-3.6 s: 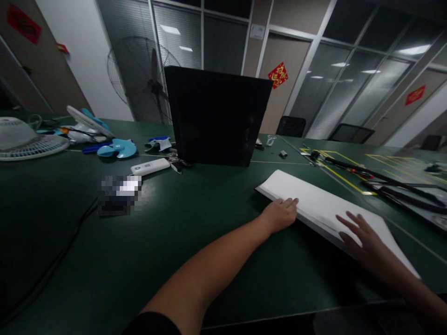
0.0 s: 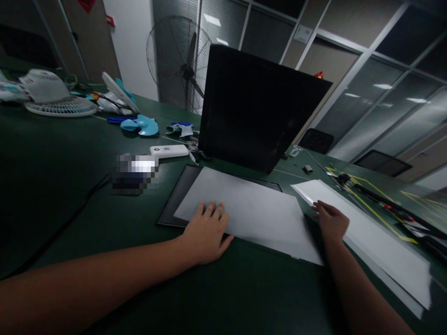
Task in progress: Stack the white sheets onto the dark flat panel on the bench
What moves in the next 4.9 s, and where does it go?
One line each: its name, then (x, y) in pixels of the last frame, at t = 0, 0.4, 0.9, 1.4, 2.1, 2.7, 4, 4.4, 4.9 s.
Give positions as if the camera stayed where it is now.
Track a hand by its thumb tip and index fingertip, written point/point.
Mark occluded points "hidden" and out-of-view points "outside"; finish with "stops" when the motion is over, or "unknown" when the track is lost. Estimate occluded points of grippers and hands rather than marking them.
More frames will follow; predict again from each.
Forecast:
translucent white sheet: (248, 212) (240, 204) (238, 203) (236, 205) (230, 205) stops
translucent white sheet: (360, 233) (360, 233) (360, 233) (360, 233) (359, 236) (348, 236) (330, 234) (295, 207) (260, 207)
left hand: (232, 237)/(227, 218) (230, 236)/(230, 216) (231, 237)/(239, 218) stops
right hand: (317, 203)/(317, 202) (290, 207)/(289, 204) (296, 206)/(294, 204) (300, 205)/(296, 203) (318, 212)/(318, 209) (309, 210)/(313, 210) (313, 209)/(312, 200) (270, 214)/(267, 210) (255, 226)/(248, 222)

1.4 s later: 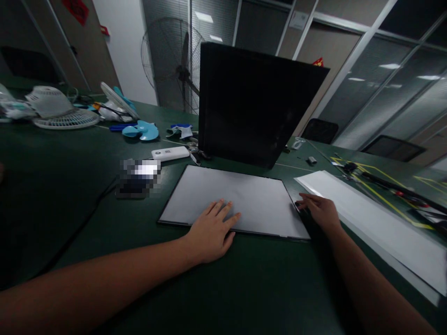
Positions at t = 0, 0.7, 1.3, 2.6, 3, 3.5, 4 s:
translucent white sheet: (367, 223) (367, 225) (356, 226) (336, 224) (296, 199) (260, 201) (247, 203)
right hand: (304, 198)/(300, 195) (324, 204)/(324, 200) (314, 202)/(318, 201) (318, 200)/(316, 191) (273, 208)/(270, 204) (258, 221)/(251, 218) (257, 229)/(251, 225)

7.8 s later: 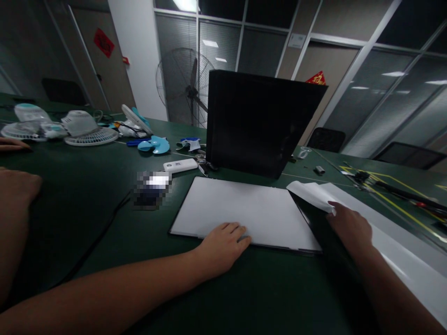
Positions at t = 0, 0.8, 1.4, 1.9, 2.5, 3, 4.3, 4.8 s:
glossy white sheet: (363, 233) (277, 219) (266, 216) (248, 212) (246, 213) stops
left hand: (241, 248)/(250, 239) (250, 258)/(252, 253) (249, 261)/(257, 239) (249, 260)/(256, 241) (247, 256)/(251, 230) (245, 255)/(247, 225) stops
right hand: (331, 212)/(331, 203) (259, 234)/(250, 223) (302, 212)/(313, 214) unknown

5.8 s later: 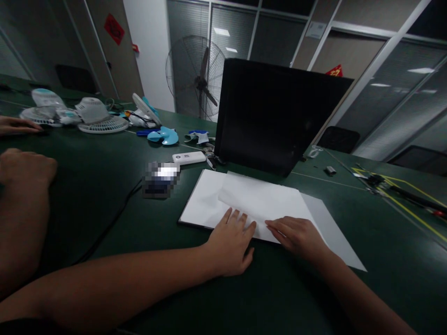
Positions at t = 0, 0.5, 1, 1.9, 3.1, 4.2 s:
dark flat panel: (251, 210) (251, 210) (251, 210) (253, 210) (262, 210) (295, 291)
translucent white sheet: (283, 211) (263, 211) (253, 207) (253, 208) (261, 207) (311, 300)
left hand: (256, 252)/(256, 225) (255, 240)/(267, 227) (242, 233)/(242, 228) (243, 242)/(257, 227) (250, 242)/(256, 222) (254, 305)/(248, 316)
right hand: (275, 229)/(265, 224) (268, 239)/(263, 239) (312, 209)/(312, 209) (304, 211)/(309, 207) (331, 208)/(325, 200) (348, 267)/(334, 253)

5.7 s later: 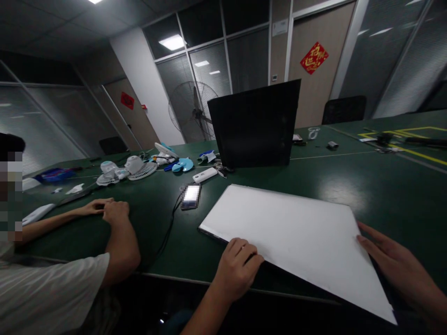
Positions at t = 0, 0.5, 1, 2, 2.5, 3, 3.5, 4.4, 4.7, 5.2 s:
dark flat panel: (288, 234) (359, 271) (369, 248) (323, 248) (276, 217) (268, 199) stops
glossy white sheet: hidden hidden hidden hidden hidden (393, 189) (393, 189) (389, 185) (386, 185) (377, 185)
translucent white sheet: (288, 231) (360, 263) (390, 223) (413, 191) (405, 190) (301, 198) (263, 202) (269, 195) stops
left hand: (257, 259)/(263, 261) (293, 265)/(294, 262) (329, 236)/(357, 242) (289, 284)/(307, 273) (276, 244)/(281, 235) (264, 236)/(270, 236) (259, 227)/(258, 217) (260, 225)/(263, 209) stops

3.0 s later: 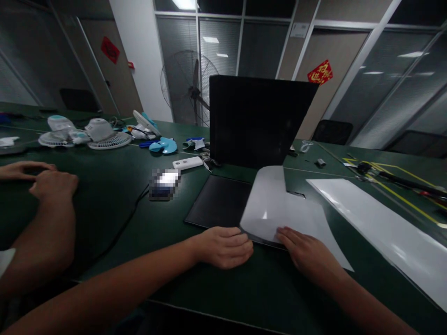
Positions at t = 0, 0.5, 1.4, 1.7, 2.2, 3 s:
glossy white sheet: (381, 223) (381, 223) (370, 214) (367, 214) (359, 212) (341, 201)
translucent white sheet: (290, 214) (250, 211) (258, 205) stops
left hand: (244, 254)/(250, 254) (239, 239)/(239, 226) (240, 236)/(247, 218) (241, 235)/(246, 219) (241, 233)/(246, 218) (238, 230)/(242, 213)
right hand: (295, 247)/(276, 237) (307, 197)/(310, 200) (332, 204)/(342, 205) (332, 206)/(338, 209) (326, 203)/(333, 204) (328, 194)/(330, 183)

